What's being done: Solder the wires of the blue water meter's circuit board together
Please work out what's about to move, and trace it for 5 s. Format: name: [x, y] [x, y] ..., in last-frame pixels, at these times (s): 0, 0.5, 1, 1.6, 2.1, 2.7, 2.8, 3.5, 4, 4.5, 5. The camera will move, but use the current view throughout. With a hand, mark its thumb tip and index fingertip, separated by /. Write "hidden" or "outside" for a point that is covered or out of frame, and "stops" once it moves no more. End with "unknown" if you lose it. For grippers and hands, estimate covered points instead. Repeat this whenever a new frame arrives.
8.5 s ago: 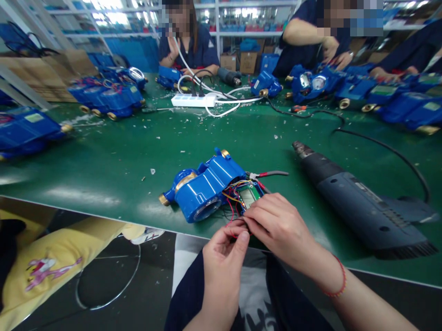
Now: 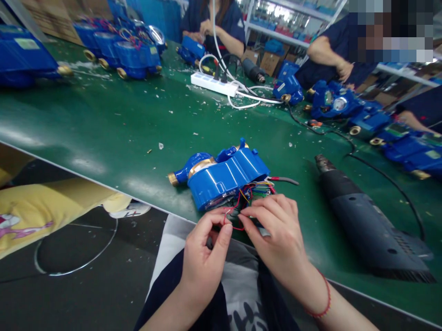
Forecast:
thin red and black wires: [233, 216] [238, 218] [237, 220] [234, 217] [234, 221] [231, 220] [230, 222] [234, 223] [234, 225] [244, 219] [234, 225]
left hand: [229, 225]/[228, 227] [232, 220]/[233, 224] [233, 220]/[229, 227] [224, 220]/[217, 225] [245, 231]/[231, 226] [232, 227]/[222, 218] [232, 229]/[221, 225] [228, 238]/[232, 238] [232, 238]/[233, 230] [235, 230]/[233, 226] [236, 235]/[232, 232]
right hand: [244, 213]/[244, 216] [271, 218]/[269, 221] [262, 224]/[260, 223] [260, 218]/[253, 219] [249, 221]/[248, 226] [248, 223]/[248, 222] [247, 221]/[248, 224] [247, 219]/[250, 225] [249, 227]/[241, 229] [263, 213]/[262, 219] [246, 225]/[243, 228]

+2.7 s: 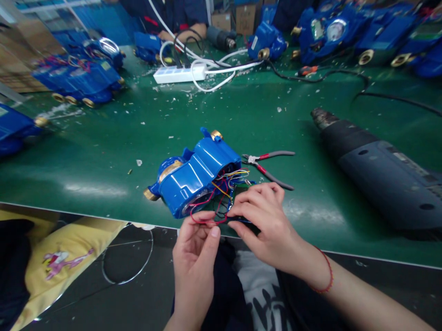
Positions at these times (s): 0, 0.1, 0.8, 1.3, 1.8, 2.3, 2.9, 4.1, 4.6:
thin red and black wires: [214, 220] [214, 223] [219, 222] [218, 224] [228, 215] [218, 225] [213, 219] [215, 221] [218, 220]
left hand: [216, 227]/[209, 219] [216, 229]/[209, 227] [219, 238]/[221, 238] [222, 236]/[220, 230] [225, 227]/[224, 222] [223, 234]/[219, 232] [215, 231]/[215, 233] [221, 228]/[226, 233] [219, 231]/[225, 227]
right hand: [232, 218]/[232, 218] [231, 217]/[232, 220] [232, 214]/[235, 220] [232, 224]/[224, 228] [244, 205]/[242, 213] [230, 221]/[228, 226] [229, 222]/[224, 223] [234, 220]/[231, 226] [234, 220]/[231, 227]

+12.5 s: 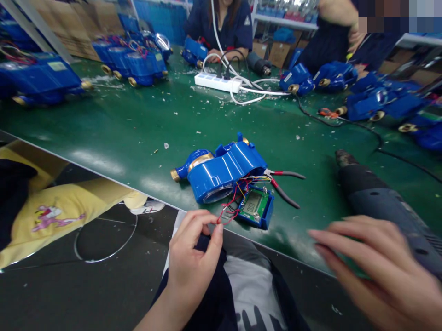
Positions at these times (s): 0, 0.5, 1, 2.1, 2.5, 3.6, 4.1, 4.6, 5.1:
green circuit board with display: [256, 206] [251, 195] [255, 194] [254, 196] [254, 196] [253, 195] [254, 198] [251, 203] [255, 202]
left hand: [217, 225]/[217, 223] [223, 226]/[224, 227] [219, 224]/[222, 230] [219, 225]/[221, 231] [221, 227]/[222, 231] [227, 227]/[232, 229] [230, 225]/[234, 229] [226, 225]/[229, 231] [223, 222]/[224, 228]
right hand: [323, 246]/[312, 240] [237, 219]/[233, 222] [246, 210]/[242, 216] [245, 209]/[240, 214] [240, 215]/[233, 220] [238, 216]/[235, 221] [242, 214]/[238, 224] [254, 206]/[254, 215] [242, 220]/[238, 221]

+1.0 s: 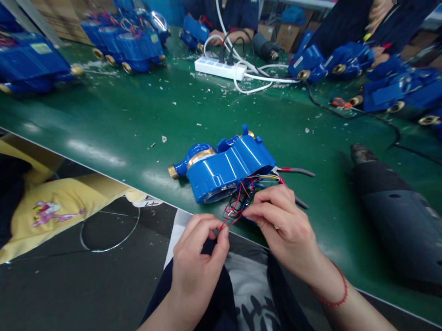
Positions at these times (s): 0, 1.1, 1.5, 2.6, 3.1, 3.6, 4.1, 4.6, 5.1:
green circuit board with display: [261, 195] [260, 197] [260, 197] [258, 196] [260, 199] [256, 205] [260, 203] stops
left hand: [220, 227]/[224, 233] [221, 228]/[223, 235] [223, 229]/[224, 234] [229, 229]/[234, 231] [233, 227]/[236, 232] [228, 227]/[231, 234] [225, 224]/[226, 230] [228, 229]/[232, 222] [230, 230]/[232, 229]
right hand: [250, 212]/[246, 219] [250, 211]/[243, 216] [244, 218]/[236, 223] [241, 219]/[238, 224] [246, 216]/[241, 228] [260, 208]/[259, 218] [246, 223]/[242, 224] [241, 221]/[238, 222] [242, 224]/[239, 225]

